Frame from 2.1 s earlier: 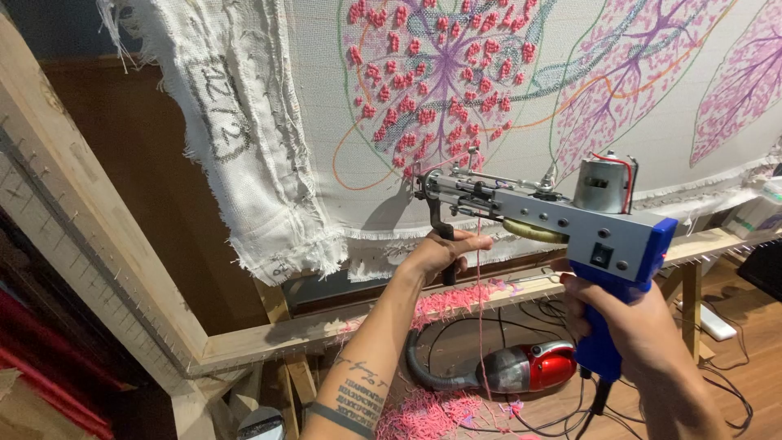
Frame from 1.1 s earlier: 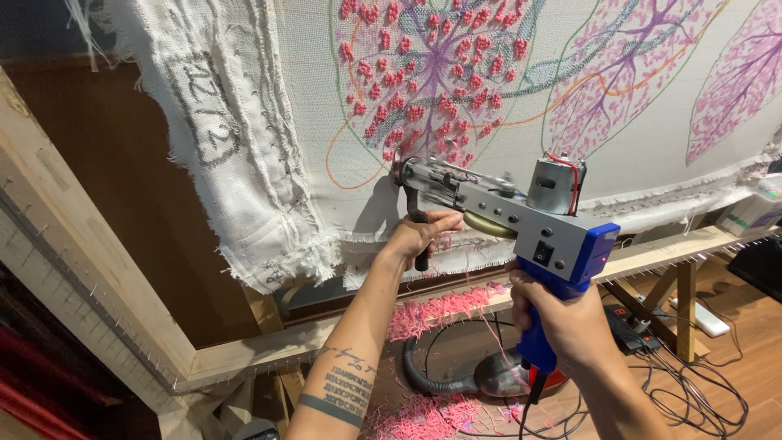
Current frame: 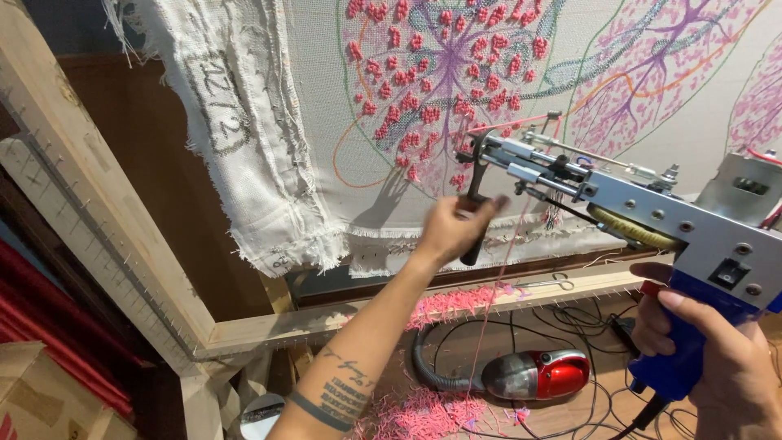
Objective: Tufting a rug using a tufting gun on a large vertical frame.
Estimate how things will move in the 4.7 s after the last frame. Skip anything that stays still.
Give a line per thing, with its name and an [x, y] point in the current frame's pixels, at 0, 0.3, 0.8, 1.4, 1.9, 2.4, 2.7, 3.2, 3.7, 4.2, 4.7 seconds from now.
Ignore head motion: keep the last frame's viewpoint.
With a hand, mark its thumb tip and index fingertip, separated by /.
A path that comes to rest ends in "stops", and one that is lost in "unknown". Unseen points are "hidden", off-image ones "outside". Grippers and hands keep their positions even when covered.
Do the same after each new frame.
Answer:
blue and silver tufting gun: [666, 222] [678, 226] [675, 230] [666, 235] [649, 235] [603, 238] [585, 239] [562, 232] [532, 228] [568, 226] [632, 239]
left hand: [503, 202]/[493, 224] [419, 183]/[407, 169] [430, 207]/[429, 203] [435, 190]/[419, 182] [433, 210]/[432, 211] [500, 243]/[505, 232] [497, 247]/[499, 250] [482, 244]/[481, 245] [474, 232]/[472, 227] [489, 235]/[493, 226] [511, 248]/[517, 253]
right hand: [666, 295]/[638, 269] [675, 299]/[654, 271] [674, 309]/[653, 279] [666, 315]/[644, 285] [657, 318]/[642, 287] [612, 310]/[592, 286] [591, 305]/[575, 286] [556, 291]/[550, 270] [522, 283]/[522, 275] [563, 294]/[554, 268] [632, 314]/[610, 290]

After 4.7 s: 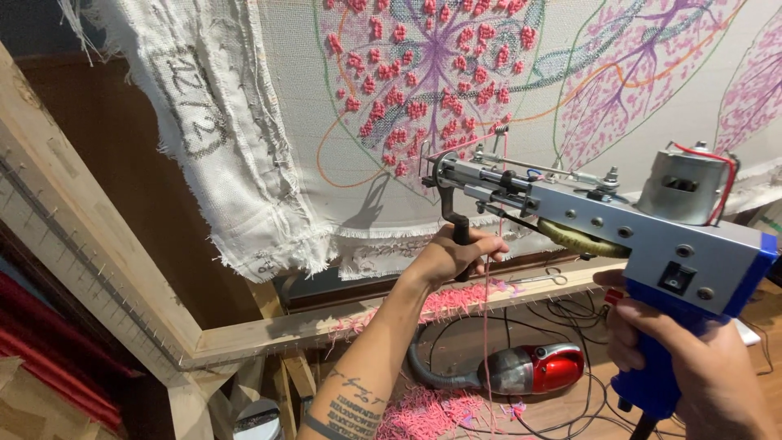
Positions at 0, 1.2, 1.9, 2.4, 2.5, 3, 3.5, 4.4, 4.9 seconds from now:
blue and silver tufting gun: [623, 232] [528, 223] [570, 224] [634, 226] [633, 227] [674, 230] [653, 234] [551, 225] [532, 218]
left hand: [500, 245]/[506, 249] [468, 233]/[466, 234] [487, 234]/[494, 225] [510, 246]/[516, 252] [509, 249]/[512, 254] [516, 229]/[526, 224] [511, 243]/[519, 248] [481, 226]/[483, 231] [470, 219]/[471, 220]
right hand: [625, 310]/[602, 286] [523, 287]/[524, 276] [572, 297]/[567, 282] [642, 309]/[622, 281] [639, 305]/[619, 287] [678, 308]/[639, 280] [662, 310]/[633, 291] [558, 292]/[547, 274] [530, 280]/[525, 269]

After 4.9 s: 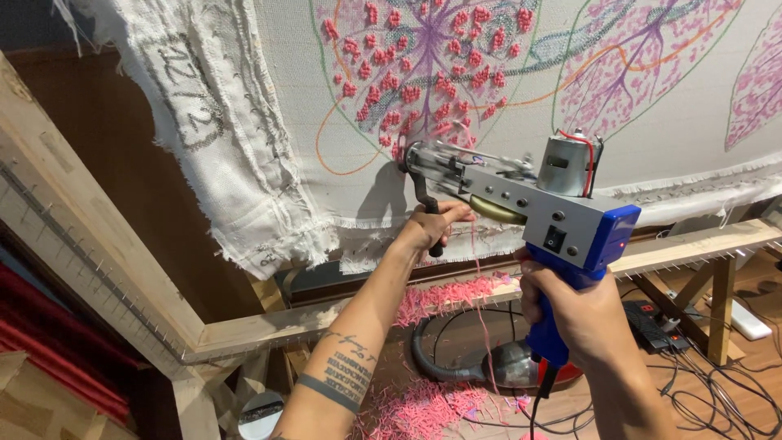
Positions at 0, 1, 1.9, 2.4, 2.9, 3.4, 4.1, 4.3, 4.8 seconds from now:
blue and silver tufting gun: [532, 205] [676, 226] [604, 221] [554, 214] [533, 209] [586, 209] [614, 220] [598, 217] [555, 214]
left hand: [468, 208]/[469, 209] [531, 239]/[535, 248] [501, 223]/[508, 228] [481, 212]/[486, 218] [461, 210]/[465, 210] [491, 217]/[497, 220] [521, 232]/[523, 230] [512, 228]/[514, 230] [485, 218]/[487, 219]
right hand: [528, 268]/[523, 257] [692, 311]/[655, 283] [614, 291]/[593, 275] [564, 288]/[554, 265] [527, 274]/[524, 270] [593, 285]/[591, 280] [630, 298]/[623, 293] [611, 292]/[595, 280] [560, 284]/[552, 271]

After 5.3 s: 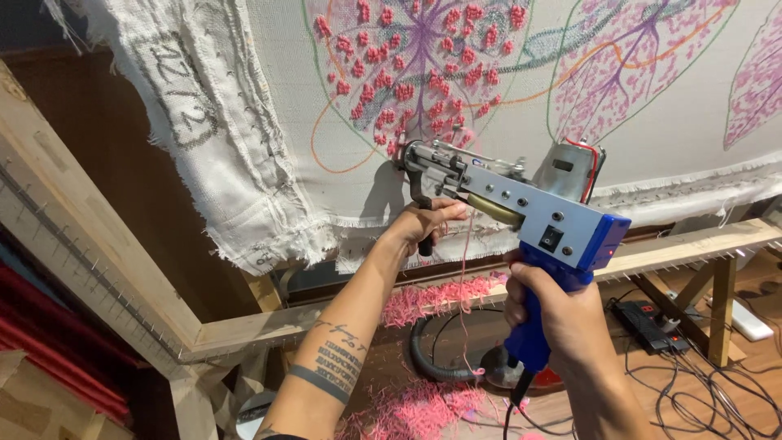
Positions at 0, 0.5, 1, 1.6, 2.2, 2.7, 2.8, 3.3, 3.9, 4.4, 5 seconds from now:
blue and silver tufting gun: [528, 205] [586, 202] [689, 207] [721, 213] [729, 213] [721, 212] [725, 215] [721, 213] [721, 214] [725, 217] [730, 214]
left hand: [464, 208]/[463, 208] [491, 211]/[496, 205] [527, 204]/[533, 203] [411, 173]/[396, 158] [413, 180]/[405, 180] [405, 174]/[398, 166] [400, 170]/[398, 168] [405, 180]/[391, 180] [406, 191]/[398, 191] [388, 172]/[390, 175] [416, 168]/[406, 166]
right hand: [520, 269]/[517, 266] [589, 274]/[585, 268] [693, 291]/[682, 259] [711, 308]/[672, 264] [717, 305]/[685, 263] [714, 302]/[683, 268] [712, 308]/[672, 271] [714, 307]/[679, 267] [710, 307]/[671, 270] [715, 308]/[673, 271] [724, 307]/[689, 279]

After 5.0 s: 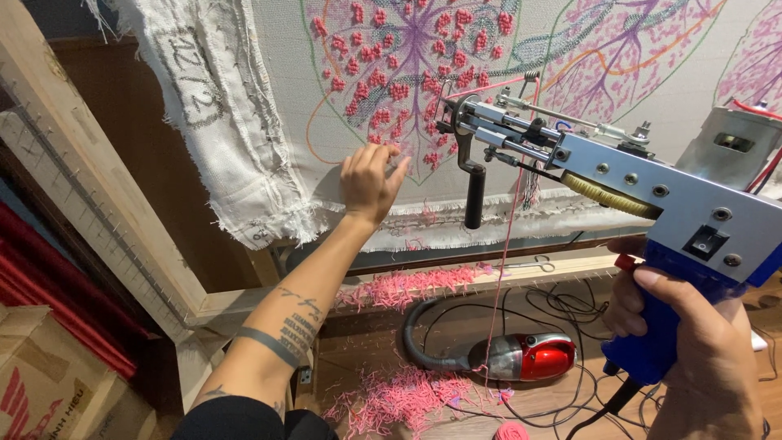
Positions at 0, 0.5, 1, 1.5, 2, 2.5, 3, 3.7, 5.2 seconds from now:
blue and silver tufting gun: [657, 193] [660, 193] [659, 193] [660, 196] [658, 197] [648, 200] [602, 203] [572, 204] [480, 217]
left hand: [405, 156]/[397, 155] [406, 178]/[403, 181] [397, 143]/[396, 145] [392, 132]/[391, 138] [394, 150]/[402, 140] [401, 139]/[394, 155] [466, 217]/[465, 203] [472, 225]/[475, 232] [417, 207]/[418, 201]
right hand: [647, 275]/[625, 253] [647, 275]/[619, 245] [645, 277]/[621, 247] [646, 282]/[623, 251] [646, 281]/[623, 251] [639, 280]/[613, 249] [606, 275]/[586, 253] [570, 265]/[558, 249] [479, 275]/[482, 261]

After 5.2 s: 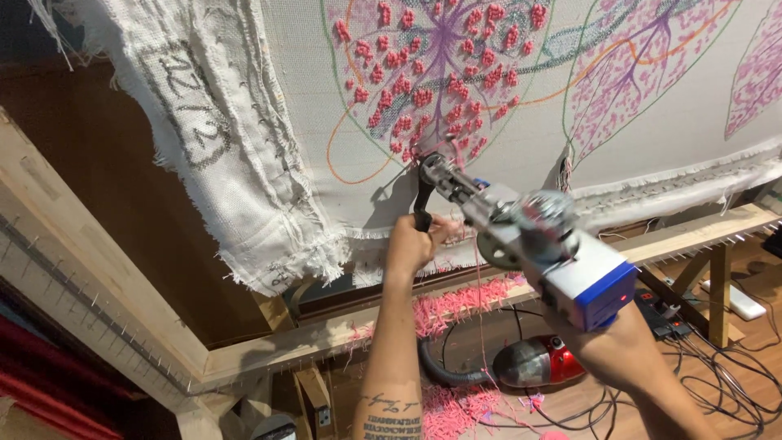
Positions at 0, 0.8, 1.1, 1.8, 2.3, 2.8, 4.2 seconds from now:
blue and silver tufting gun: [525, 238] [533, 229] [595, 247] [700, 267] [690, 276] [680, 258] [560, 224]
left hand: [443, 230]/[441, 222] [434, 206]/[424, 229] [488, 223]/[487, 213] [485, 195]/[498, 201] [467, 222]/[477, 215] [534, 236]/[538, 236] [479, 221]/[476, 217]
right hand: [546, 309]/[544, 292] [519, 300]/[510, 286] [585, 329]/[562, 299] [681, 356]/[638, 312] [689, 368]/[647, 317] [682, 348]/[652, 316] [557, 300]/[538, 275]

